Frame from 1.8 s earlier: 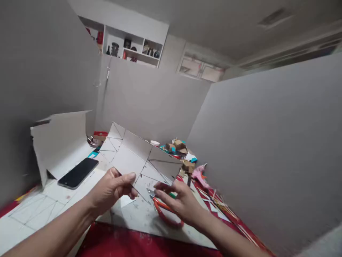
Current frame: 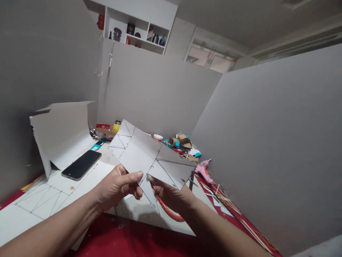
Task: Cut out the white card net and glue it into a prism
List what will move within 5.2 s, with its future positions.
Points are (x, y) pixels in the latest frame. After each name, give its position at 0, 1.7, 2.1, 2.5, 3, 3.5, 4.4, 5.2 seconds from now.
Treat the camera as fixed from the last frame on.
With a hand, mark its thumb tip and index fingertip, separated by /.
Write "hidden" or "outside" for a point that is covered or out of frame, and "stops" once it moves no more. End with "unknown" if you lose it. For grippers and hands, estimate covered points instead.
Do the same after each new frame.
white card net with drawn triangles: (143, 153) (144, 157) (127, 140) (134, 147) (131, 149) (130, 148) (147, 154) (131, 148)
left hand: (144, 174)/(149, 183) (147, 175)/(144, 182) (130, 155)/(127, 162) (136, 162)/(138, 166) (135, 163)/(135, 163) (134, 162)/(135, 164) (152, 181)/(147, 184) (138, 169)/(136, 169)
right hand: (147, 177)/(141, 175) (148, 178)/(153, 187) (146, 181)/(148, 191) (217, 196)/(209, 199) unknown

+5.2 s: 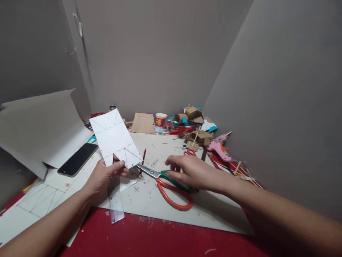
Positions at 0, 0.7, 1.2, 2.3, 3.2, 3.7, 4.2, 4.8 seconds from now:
white card net with drawn triangles: (115, 140) (99, 139) (98, 134) (106, 136) (79, 129) (83, 134) (84, 136) (84, 137)
large scissors with orange and green handles: (164, 180) (169, 176) (173, 177) (172, 164) (145, 201) stops
left hand: (126, 162)/(124, 162) (116, 163)/(116, 162) (114, 161)/(115, 161) (118, 163)/(118, 163) (105, 161)/(106, 165) (110, 164)/(112, 172) (111, 165)/(113, 175) (112, 168)/(112, 175)
right hand: (167, 173)/(168, 172) (179, 191)/(178, 188) (157, 197)/(157, 193) (147, 175)/(152, 173) (131, 228)/(134, 217) (127, 228)/(135, 215) (127, 229)/(133, 211) (125, 229)/(135, 213)

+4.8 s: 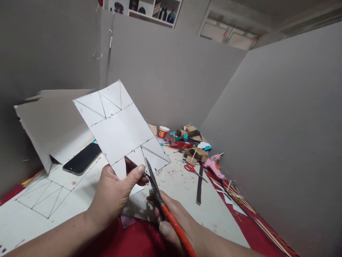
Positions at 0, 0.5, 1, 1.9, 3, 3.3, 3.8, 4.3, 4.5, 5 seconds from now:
white card net with drawn triangles: (121, 133) (121, 135) (122, 135) (122, 138) (120, 139) (120, 139) (120, 142) (121, 142) (124, 144) (124, 145)
left hand: (145, 166)/(143, 174) (145, 167)/(143, 174) (145, 166)/(143, 173) (144, 167)/(144, 174) (140, 161)/(140, 168) (141, 163)/(140, 167) (140, 162)/(140, 168) (140, 161)/(139, 167) (142, 165)/(141, 172) (145, 167)/(144, 176)
right hand: (156, 228)/(158, 215) (159, 227)/(156, 216) (156, 223)/(157, 216) (157, 222)/(153, 213) (157, 224)/(154, 218) (157, 224)/(154, 218) (159, 223)/(159, 225) (159, 219)/(159, 226) (159, 219)/(156, 222) (161, 221)/(158, 227)

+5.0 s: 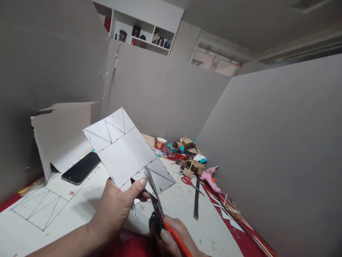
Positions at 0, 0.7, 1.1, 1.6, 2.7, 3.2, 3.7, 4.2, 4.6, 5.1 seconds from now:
white card net with drawn triangles: (127, 155) (130, 157) (130, 156) (131, 157) (115, 145) (141, 168) (167, 159) (147, 155) (132, 137) (129, 137)
large scissors with orange and green handles: (163, 221) (164, 220) (165, 222) (165, 222) (171, 225) (196, 205) (204, 187) (192, 197) (186, 216) (187, 222)
left hand: (147, 176)/(145, 186) (142, 171)/(139, 180) (143, 172)/(140, 181) (143, 173)/(140, 180) (128, 157)/(126, 158) (148, 184)/(145, 182) (161, 202)/(164, 183) (160, 193)/(159, 192) (148, 177)/(145, 174) (156, 180)/(151, 175)
right hand: (160, 232)/(157, 240) (163, 235)/(160, 237) (162, 236)/(163, 242) (162, 236)/(162, 245) (174, 249)/(158, 236) (175, 211)/(175, 197) (179, 187)/(180, 185) (175, 200)/(174, 197) (176, 220)/(184, 225) (181, 237)/(184, 235)

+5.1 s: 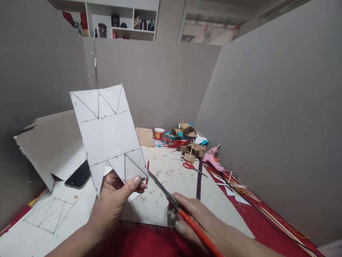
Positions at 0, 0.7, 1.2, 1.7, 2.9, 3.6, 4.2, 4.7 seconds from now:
white card net with drawn triangles: (110, 138) (119, 142) (118, 143) (111, 149) (121, 154) (121, 154) (121, 154) (123, 156)
large scissors with orange and green handles: (178, 208) (176, 206) (175, 209) (174, 208) (174, 213) (175, 214) stops
left hand: (140, 175)/(137, 170) (147, 175)/(143, 176) (146, 182)/(143, 184) (145, 187)/(142, 198) (150, 185)/(148, 192) (150, 185)/(147, 194) (149, 185)/(147, 194) (144, 180)/(141, 176)
right hand: (172, 223)/(177, 221) (174, 222)/(173, 222) (170, 227)/(177, 221) (171, 226)/(181, 212) (179, 232)/(179, 232) (176, 228)/(179, 234) (175, 227)/(185, 236) (177, 225)/(169, 225)

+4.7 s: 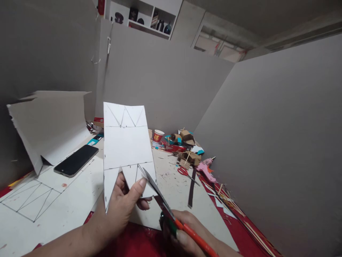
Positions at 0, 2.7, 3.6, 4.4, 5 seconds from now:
white card net with drawn triangles: (128, 148) (143, 153) (135, 154) (137, 155) (105, 130)
large scissors with orange and green handles: (175, 220) (177, 219) (171, 211) (175, 214) (172, 203)
left hand: (149, 177)/(143, 173) (159, 199)/(159, 195) (142, 173)/(141, 169) (140, 176)/(139, 176) (120, 150)/(119, 146)
right hand: (180, 230)/(165, 228) (177, 224)/(170, 246) (171, 217)/(179, 238) (178, 214)/outside (165, 215)/(177, 217)

